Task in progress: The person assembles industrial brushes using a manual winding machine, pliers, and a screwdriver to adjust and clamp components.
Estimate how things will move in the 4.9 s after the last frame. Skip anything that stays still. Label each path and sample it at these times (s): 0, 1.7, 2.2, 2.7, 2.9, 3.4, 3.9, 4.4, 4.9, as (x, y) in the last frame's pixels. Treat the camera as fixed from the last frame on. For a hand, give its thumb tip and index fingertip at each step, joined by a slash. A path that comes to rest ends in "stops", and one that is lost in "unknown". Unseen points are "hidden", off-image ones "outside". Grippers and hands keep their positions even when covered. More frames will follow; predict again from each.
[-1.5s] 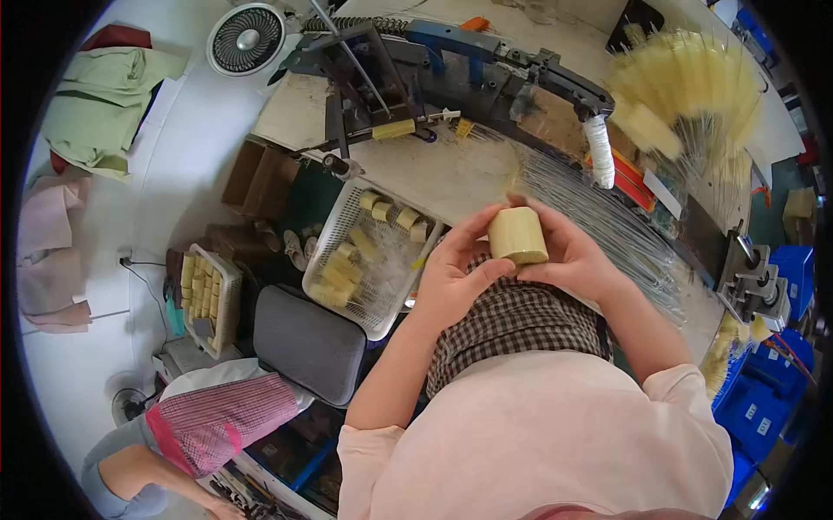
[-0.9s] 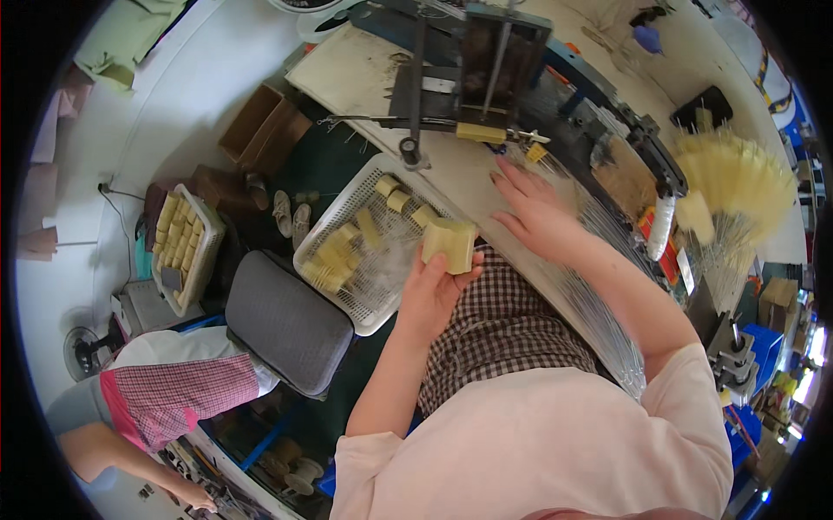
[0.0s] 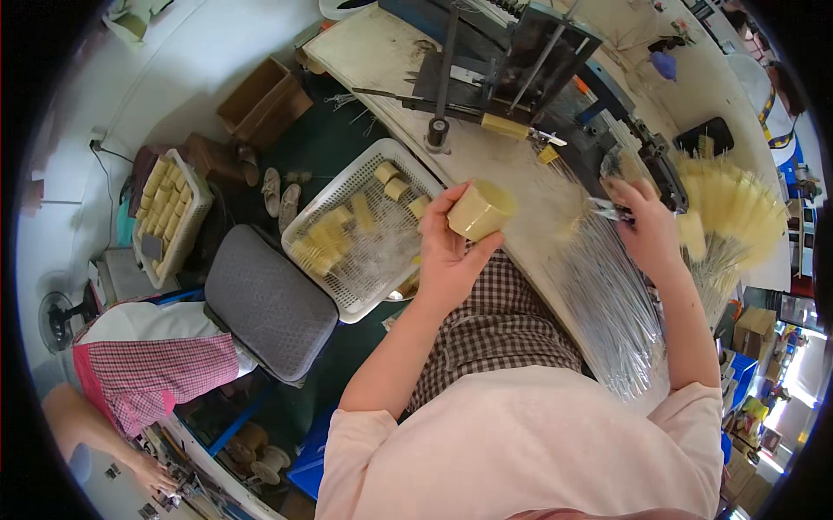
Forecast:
yellow bristle bundle: (480, 211) (519, 122) (516, 115) (525, 113) (531, 117) (527, 117) (522, 114) (515, 117) (515, 117)
blue-handled thread snips: (609, 211) hidden outside (539, 186) (532, 162) (526, 147) (529, 151) (534, 152) hidden
steel press rod with plate: (541, 61) outside (579, 10) (570, 18) stops
left hand: (497, 239)/(464, 187) (543, 131)/(489, 111) (537, 116)/(469, 99) (512, 152)/(511, 122) (491, 139)/(516, 110) (493, 140)/(517, 112) (496, 127)/(509, 112) (495, 123)/(493, 112) (494, 126)/(490, 129)

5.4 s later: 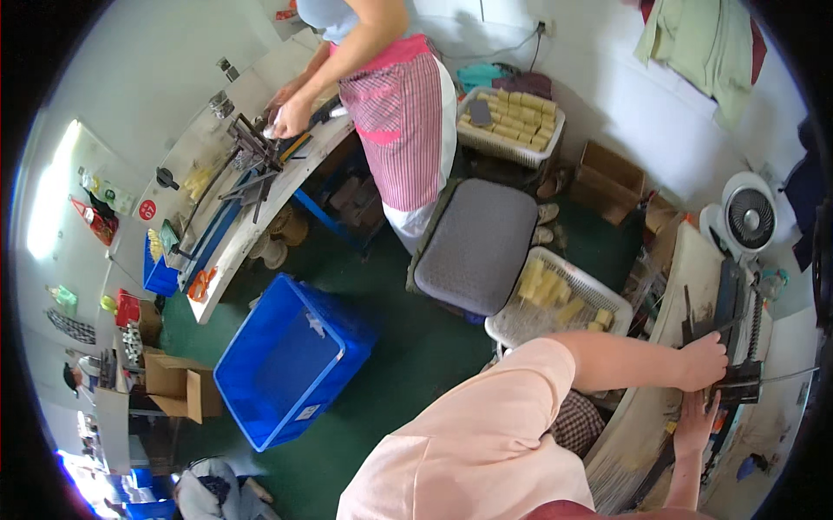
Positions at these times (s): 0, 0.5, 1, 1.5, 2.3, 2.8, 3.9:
blue-handled thread snips: hidden hidden hidden hidden (646, 483) (641, 499) (789, 398)
left hand: (703, 378)/(707, 374) (698, 353)/(703, 344) (588, 279)/(586, 273) (496, 347)/(497, 345) (516, 383)/(519, 371) (518, 379)/(519, 368) (702, 409)/(716, 369)
right hand: (684, 415)/(688, 389) (688, 410)/(692, 380) (679, 420)/(691, 386) (650, 447)/(671, 420) (652, 470)/(667, 458) (647, 494)/(663, 482) (796, 377)/(787, 366)

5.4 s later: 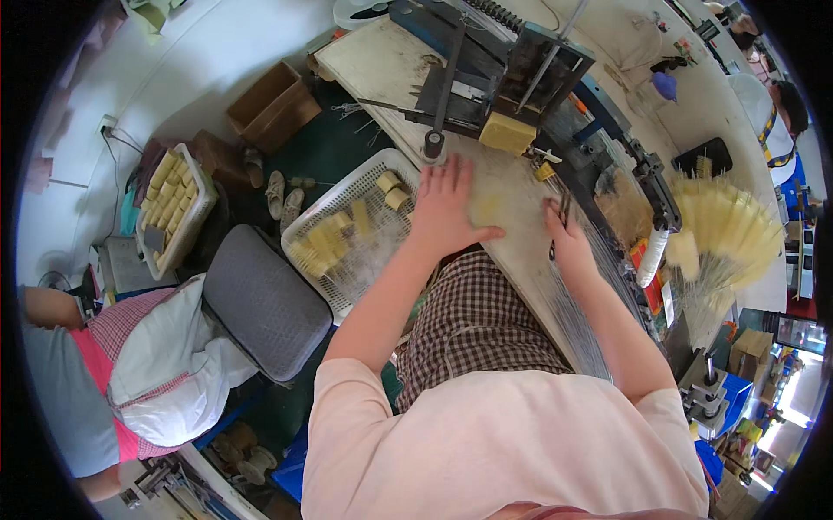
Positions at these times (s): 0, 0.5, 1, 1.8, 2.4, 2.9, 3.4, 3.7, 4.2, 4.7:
yellow bristle bundle: (396, 198) (396, 198) (396, 198) (402, 199) (410, 253) (541, 266) (562, 246) (500, 147) (529, 117) (527, 119)
blue-handled thread snips: (561, 224) (603, 245) (582, 239) (576, 255) (468, 244) (561, 273) (569, 264) (649, 39) (681, 70) (710, 104)
steel press rod with plate: (557, 45) (557, 45) (557, 45) (557, 45) (557, 45) (557, 45) (557, 45) (579, 29) outside (588, 12)
left hand: (500, 233)/(468, 161) (521, 241)/(528, 223) (397, 259)/(400, 246) (416, 212)/(395, 202) (411, 269)/(407, 245) (516, 294)/(531, 251) (536, 274)/(543, 223) (522, 180)/(475, 137) (555, 151)/(531, 133) (533, 142)/(497, 95)
right hand: (549, 211)/(545, 206) (601, 221)/(582, 217) (575, 213)/(552, 208) (570, 236)/(551, 233) (450, 277)/(455, 227) (528, 285)/(540, 237) (548, 267)/(549, 222) (616, 30)/(593, 18) unknown

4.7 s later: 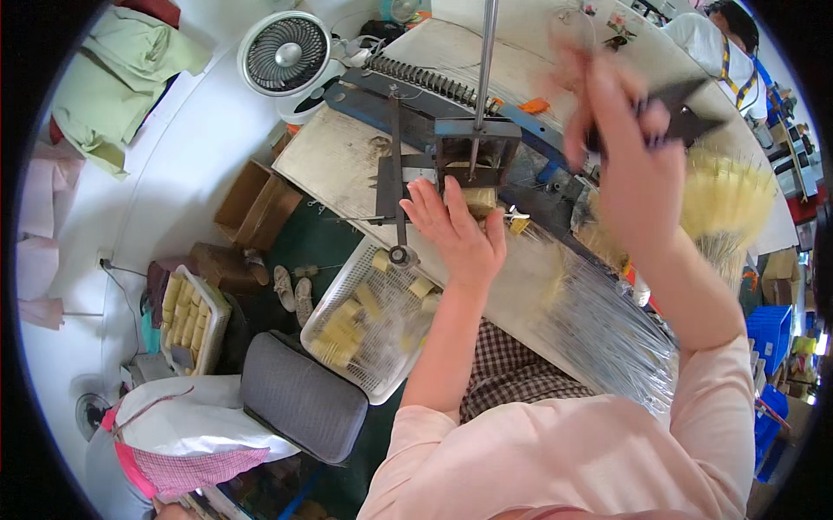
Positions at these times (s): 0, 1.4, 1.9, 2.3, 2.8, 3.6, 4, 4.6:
yellow bristle bundle: (478, 200) (489, 204) (477, 225) (466, 242) stops
blue-handled thread snips: (657, 120) (515, 240) hidden hidden hidden hidden hidden hidden
left hand: (496, 207)/(445, 179) (465, 203)/(466, 189) (472, 179)/(468, 172) (455, 177)/(455, 177) (313, 271)/(305, 264) (438, 312)/(408, 290) (448, 313)/(415, 291) (453, 331)/(414, 304)
right hand: (578, 97)/(543, 93) (509, 226)/(498, 244) (527, 184)/(486, 177) (520, 180)/(471, 175) (517, 165)/(468, 168) (537, 226)/(473, 211) (506, 272)/(428, 290) (507, 329)/(440, 330)

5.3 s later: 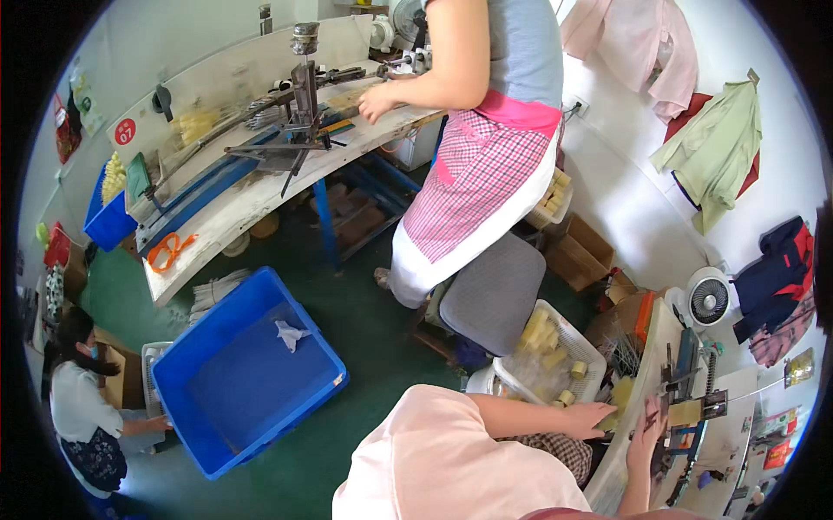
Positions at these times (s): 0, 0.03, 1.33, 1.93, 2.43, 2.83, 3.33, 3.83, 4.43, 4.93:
blue-handled thread snips: (648, 419) (645, 419) hidden (619, 428) (629, 432) (700, 442) (739, 407) (741, 406) (637, 499) (629, 494)
left hand: (596, 434)/(610, 405) (599, 434)/(612, 405) (602, 459)/(602, 457) (599, 459)/(600, 454) (607, 458)/(606, 450) (633, 422)/(636, 414) (673, 428)/(681, 395) (674, 442)/(691, 414) (640, 412)/(636, 408) (625, 406)/(624, 408)
right hand: (640, 420)/(649, 401) (637, 414)/(645, 398) (610, 421)/(598, 422) (617, 418)/(605, 416) (627, 422)/(616, 418) (701, 428)/(692, 423) (739, 394)/(731, 390) (743, 392)/(735, 388) (646, 490)/(638, 481) (638, 485)/(629, 475)

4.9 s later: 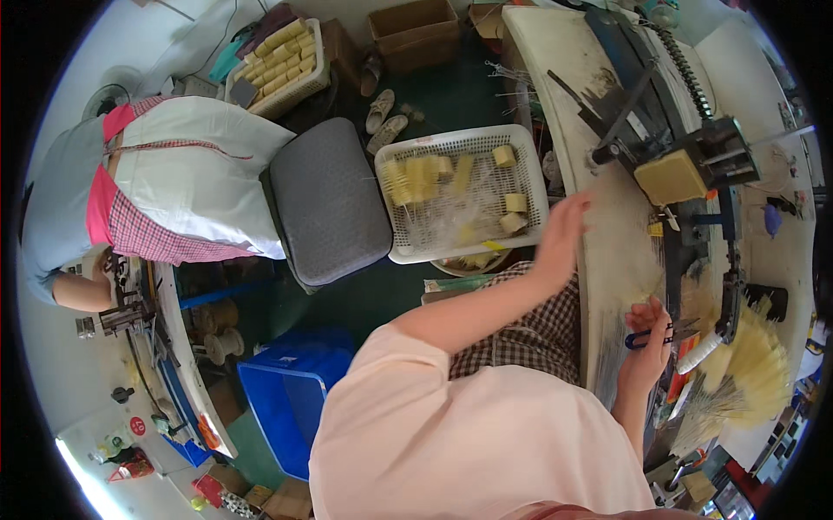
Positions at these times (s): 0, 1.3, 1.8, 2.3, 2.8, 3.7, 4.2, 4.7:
yellow bristle bundle: hidden (500, 221) (614, 313) (605, 294) (601, 283) (635, 282) (648, 292) (654, 301)
blue-handled thread snips: (659, 335) (600, 284) (636, 337) (643, 314) (645, 296) (671, 302) (674, 301) (684, 308)
left hand: (574, 207)/(584, 195) (492, 235)/(489, 202) (593, 346)/(608, 281) (599, 321)/(605, 265) (591, 305)/(597, 251) (628, 307)/(633, 247) (623, 327)/(655, 269) (631, 345)/(669, 295)
right hand: (667, 318)/(651, 298) (586, 271)/(571, 254) (605, 336)/(616, 306) (620, 316)/(637, 273) (611, 294)/(622, 263) (658, 292)/(662, 265) (660, 288)/(659, 272) (678, 289)/(670, 284)

